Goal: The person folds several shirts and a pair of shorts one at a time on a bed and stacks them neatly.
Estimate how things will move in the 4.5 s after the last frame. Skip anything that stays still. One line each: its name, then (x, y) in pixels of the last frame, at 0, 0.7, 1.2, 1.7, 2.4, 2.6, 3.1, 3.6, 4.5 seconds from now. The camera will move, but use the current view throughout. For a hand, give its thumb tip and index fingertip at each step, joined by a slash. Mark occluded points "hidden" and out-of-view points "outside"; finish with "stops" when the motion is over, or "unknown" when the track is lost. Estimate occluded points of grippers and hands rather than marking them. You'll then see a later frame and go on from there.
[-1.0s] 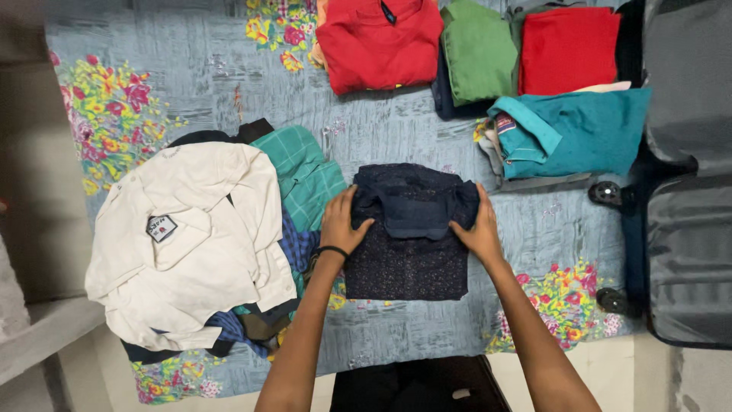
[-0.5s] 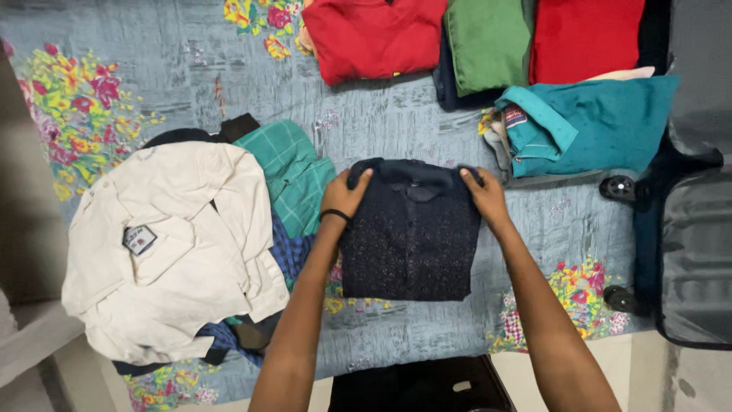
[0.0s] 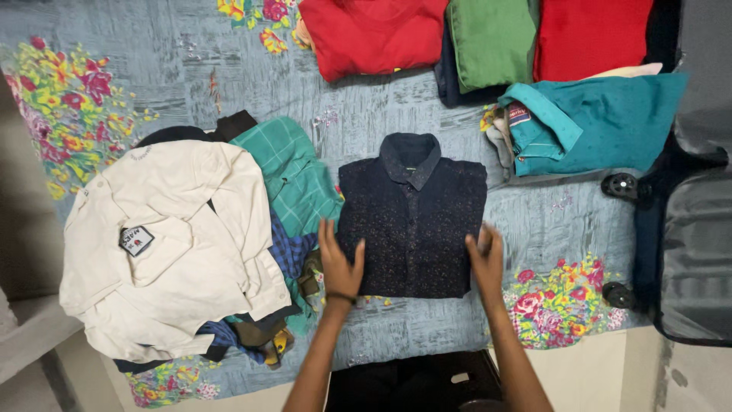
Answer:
navy speckled collared shirt: (411, 222) (410, 259) (417, 258) (458, 236) (415, 278) (414, 286) (419, 296) (618, 240) (696, 119)
left hand: (361, 241)/(330, 218) (345, 308)/(337, 296) (368, 256)/(364, 257) (377, 241)/(371, 236) (356, 286)/(342, 280) (355, 290)/(340, 279) (362, 284)/(358, 282) (481, 238)/(483, 210) (635, 148)/(628, 95)
right hand: (468, 237)/(486, 224) (466, 302)/(469, 295) (468, 262)/(469, 259) (526, 260)/(523, 240) (468, 297)/(465, 294) (466, 300)/(470, 302) (473, 314)/(470, 305) (682, 268)/(678, 236) (663, 137)/(693, 90)

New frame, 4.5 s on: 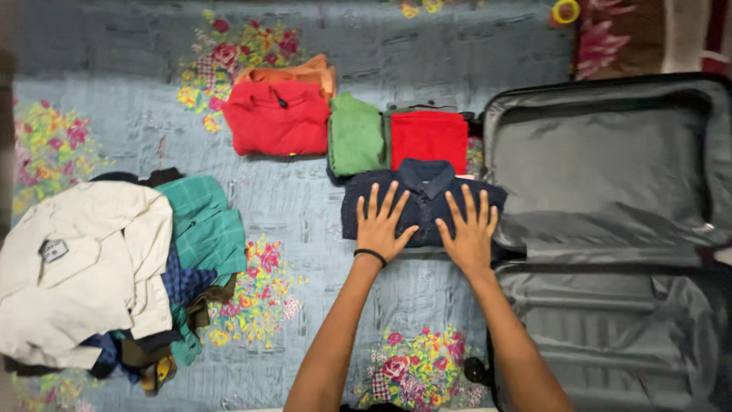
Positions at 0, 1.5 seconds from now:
navy speckled collared shirt: (423, 208) (402, 237)
left hand: (416, 226)/(405, 189) (206, 333)/(174, 316)
right hand: (437, 222)/(449, 193) (310, 347)/(315, 320)

